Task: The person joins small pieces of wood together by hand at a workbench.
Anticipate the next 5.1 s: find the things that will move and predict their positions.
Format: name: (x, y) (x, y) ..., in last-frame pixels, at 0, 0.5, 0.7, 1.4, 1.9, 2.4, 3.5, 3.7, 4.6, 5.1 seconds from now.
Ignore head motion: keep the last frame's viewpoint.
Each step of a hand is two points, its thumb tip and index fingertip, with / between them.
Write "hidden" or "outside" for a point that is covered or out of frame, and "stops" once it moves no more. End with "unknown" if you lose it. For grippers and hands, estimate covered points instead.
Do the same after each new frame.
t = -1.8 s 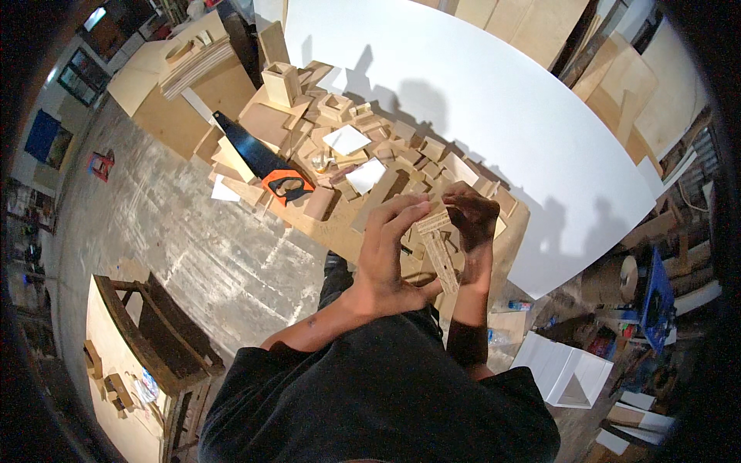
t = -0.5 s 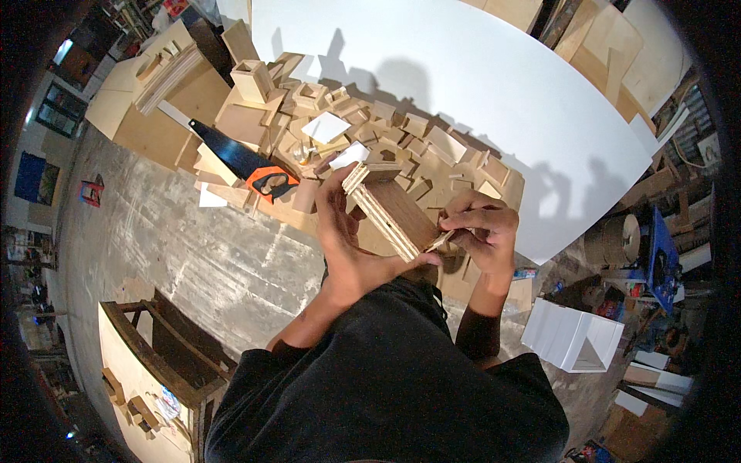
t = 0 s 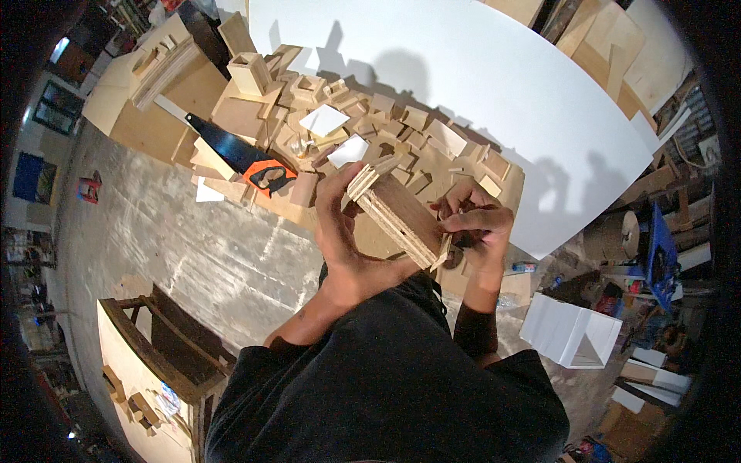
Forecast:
plywood block assembly with raised edge: (396, 215) (393, 215) (382, 198) (384, 196) (400, 218) (381, 192) (323, 208) (286, 211) (237, 194) (252, 212)
thin wood strip with white face: (442, 251) (447, 246) (426, 232) (424, 230) (449, 243) (426, 226) (394, 197) (373, 222) (378, 241) (371, 241)
left hand: (433, 249)/(354, 167) (436, 246)/(348, 166) (438, 249)/(337, 156) (437, 242)/(342, 153) (432, 250)/(348, 172) (428, 231)/(338, 157) (328, 235)/(307, 200) (294, 236)/(274, 214) (239, 216)/(236, 196) (265, 235)/(247, 222)
right hand: (436, 239)/(444, 225) (437, 229)/(444, 209) (436, 228)/(443, 211) (436, 226)/(443, 211) (455, 209)/(446, 198) (440, 222)/(444, 207) (409, 211)/(408, 217) (390, 225)/(391, 229) (391, 240)/(399, 242) (384, 242)/(396, 243)

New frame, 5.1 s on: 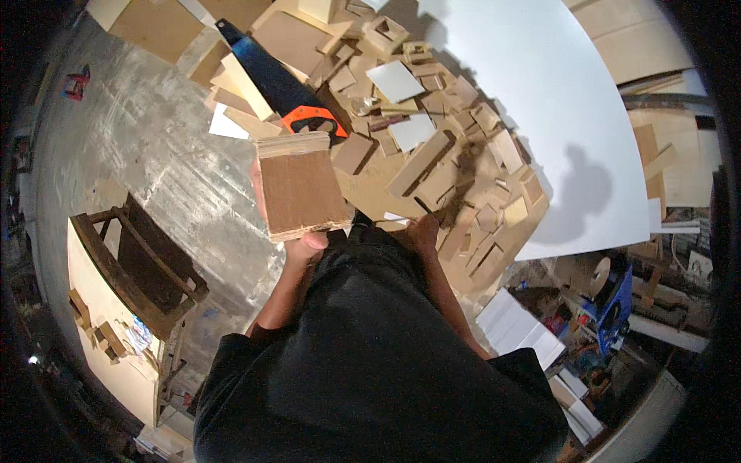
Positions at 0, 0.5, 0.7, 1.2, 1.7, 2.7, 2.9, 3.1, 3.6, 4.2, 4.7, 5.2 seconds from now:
plywood block assembly with raised edge: (301, 188) (315, 212) (317, 215) (336, 212) (372, 208) (422, 243) (427, 257) (457, 275) (467, 258) (468, 268) (466, 260) (458, 238)
thin wood strip with white face: (395, 216) (398, 211) (397, 210) (398, 209) (403, 203) (437, 284) (449, 293) (465, 296) (488, 277) (484, 284) (488, 279) (482, 270)
left hand: (323, 231)/(286, 192) (333, 262)/(298, 197) (339, 272)/(303, 205) (357, 284)/(316, 205) (397, 276)/(330, 179) (455, 286)/(364, 182) (445, 275)/(376, 223) (476, 289)/(411, 254) (478, 270)/(440, 214) (483, 304)/(422, 244) (480, 290)/(438, 235) (477, 277)/(413, 180)
right hand: (407, 222)/(418, 225) (413, 218)/(420, 218) (422, 220)/(427, 215) (408, 216)/(416, 209) (414, 213)/(416, 208) (465, 265)/(482, 243) (470, 256)/(482, 245) (475, 253)/(487, 248) (489, 248)/(493, 230) (491, 251)/(485, 227) (488, 244)/(479, 232) (492, 246)/(484, 228)

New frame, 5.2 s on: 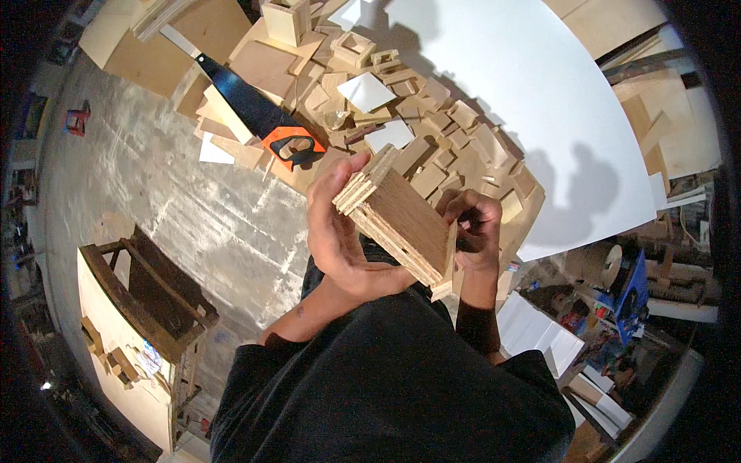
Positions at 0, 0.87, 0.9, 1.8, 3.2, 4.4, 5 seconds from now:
plywood block assembly with raised edge: (396, 220) (397, 219) (397, 219) (394, 223) (396, 231) (392, 230) (370, 218)
thin wood strip with white face: (447, 259) (437, 254) (436, 254) (437, 261) (445, 244) (444, 239) (424, 218)
left hand: (432, 263)/(335, 165) (429, 234)/(344, 160) (426, 231)/(344, 159) (436, 264)/(344, 166) (438, 258)/(368, 254) (444, 256)/(348, 253) (422, 235)/(328, 241)
right hand: (451, 231)/(446, 216) (449, 246)/(441, 217) (449, 245)/(441, 213) (452, 236)/(451, 225) (462, 304)/(437, 191) (484, 257)/(439, 199) (437, 261)/(442, 246)

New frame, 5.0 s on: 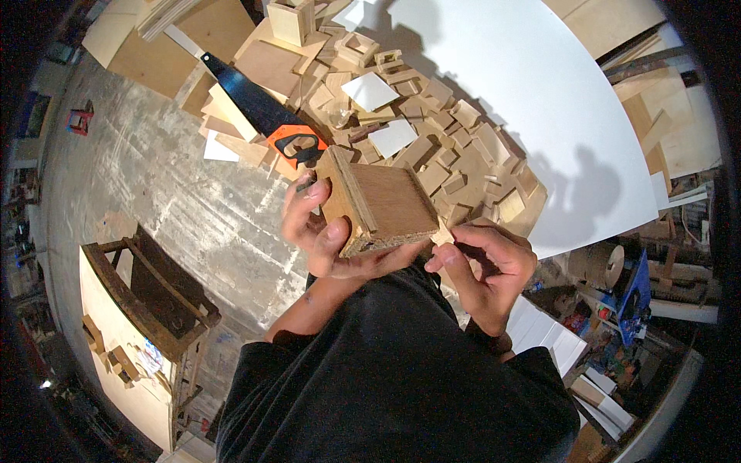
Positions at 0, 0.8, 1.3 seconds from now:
thin wood strip with white face: (428, 208) (430, 212) (461, 198)
left hand: (426, 226)/(336, 225) (429, 230)/(338, 227) (416, 238)/(340, 211)
right hand: (441, 250)/(446, 236) (451, 247)/(450, 244) (491, 225)/(496, 222)

